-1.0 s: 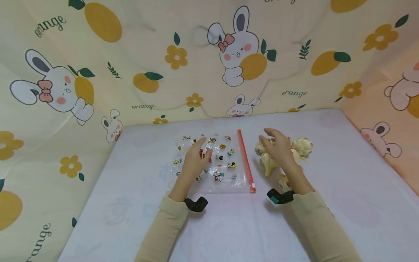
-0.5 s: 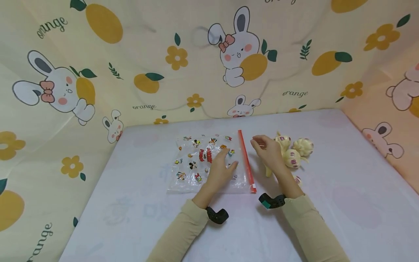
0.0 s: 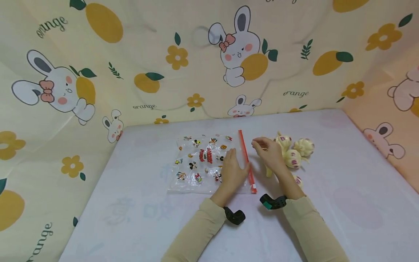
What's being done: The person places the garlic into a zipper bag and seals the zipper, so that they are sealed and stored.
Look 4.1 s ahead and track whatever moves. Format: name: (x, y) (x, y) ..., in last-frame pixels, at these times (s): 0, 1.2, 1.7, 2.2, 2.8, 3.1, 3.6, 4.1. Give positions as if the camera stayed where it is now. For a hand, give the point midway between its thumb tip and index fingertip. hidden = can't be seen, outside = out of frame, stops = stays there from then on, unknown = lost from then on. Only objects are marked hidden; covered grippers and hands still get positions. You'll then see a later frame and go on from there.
clear cartoon-print zipper bag with red zipper: (211, 163) (203, 158) (197, 156) (195, 156) (198, 155) (198, 155) (196, 152) (202, 152)
left hand: (246, 156) (233, 152) (226, 148) (225, 149) (228, 150) (226, 148) (222, 144) (208, 137)
right hand: (256, 141) (250, 150) (242, 150) (239, 153) (240, 155) (241, 155) (239, 154) (243, 156)

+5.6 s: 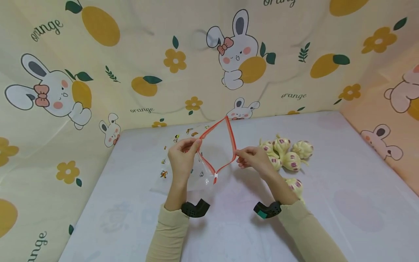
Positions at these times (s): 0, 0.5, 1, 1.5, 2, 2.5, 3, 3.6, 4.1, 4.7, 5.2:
white garlic bulb with purple marks: (294, 187) (294, 187) (294, 187) (294, 187) (294, 187) (294, 187) (291, 189) (289, 187) (284, 181) (271, 167) (263, 160)
right hand: (240, 154) (251, 155) (266, 159) (280, 165) (289, 173) (294, 181) (294, 184) (293, 184) (288, 176) (274, 164) (267, 156)

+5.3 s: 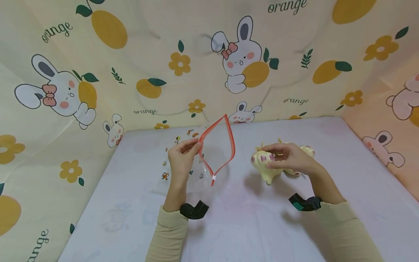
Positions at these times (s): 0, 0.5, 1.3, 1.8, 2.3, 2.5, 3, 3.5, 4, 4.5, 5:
white garlic bulb with purple marks: (263, 162) (255, 157) (245, 143) (238, 141) (236, 144) (235, 144) (231, 147) hidden hidden hidden hidden
right hand: (267, 158) (261, 154) (252, 141) (245, 140) (243, 143) (242, 144) (241, 145) (248, 143) (258, 150) (268, 158) (270, 162)

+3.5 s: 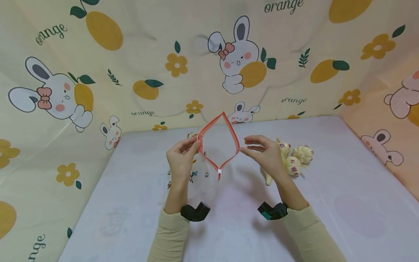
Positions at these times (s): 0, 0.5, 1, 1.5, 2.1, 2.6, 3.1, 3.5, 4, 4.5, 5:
white garlic bulb with purple marks: (267, 174) (267, 174) (267, 174) (267, 174) (271, 168) (271, 167) (268, 170) (268, 169) (267, 169) (266, 167) (264, 164)
right hand: (246, 144) (256, 150) (266, 158) (269, 163) (272, 164) (273, 165) (269, 166) (269, 168) (269, 169) (269, 168) (268, 164)

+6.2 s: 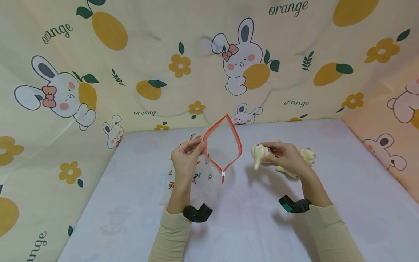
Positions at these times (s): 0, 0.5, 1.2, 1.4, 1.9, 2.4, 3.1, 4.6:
white garlic bulb with purple marks: (260, 153) (257, 148) (255, 145) (256, 145) (256, 141) (256, 139) (250, 141) (234, 159)
left hand: (207, 140) (207, 140) (207, 140) (207, 141) (208, 141) (212, 143) (214, 144) (216, 145)
right hand: (264, 152) (262, 147) (261, 144) (261, 143) (263, 140) (262, 138) (257, 141) (246, 149)

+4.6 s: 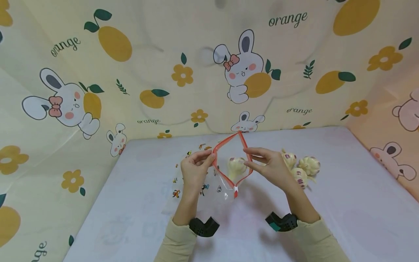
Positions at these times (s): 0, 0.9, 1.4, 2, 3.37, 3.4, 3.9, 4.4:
right hand: (248, 156) (257, 155) (270, 150) (274, 151) (273, 157) (273, 157) (269, 160) (267, 162)

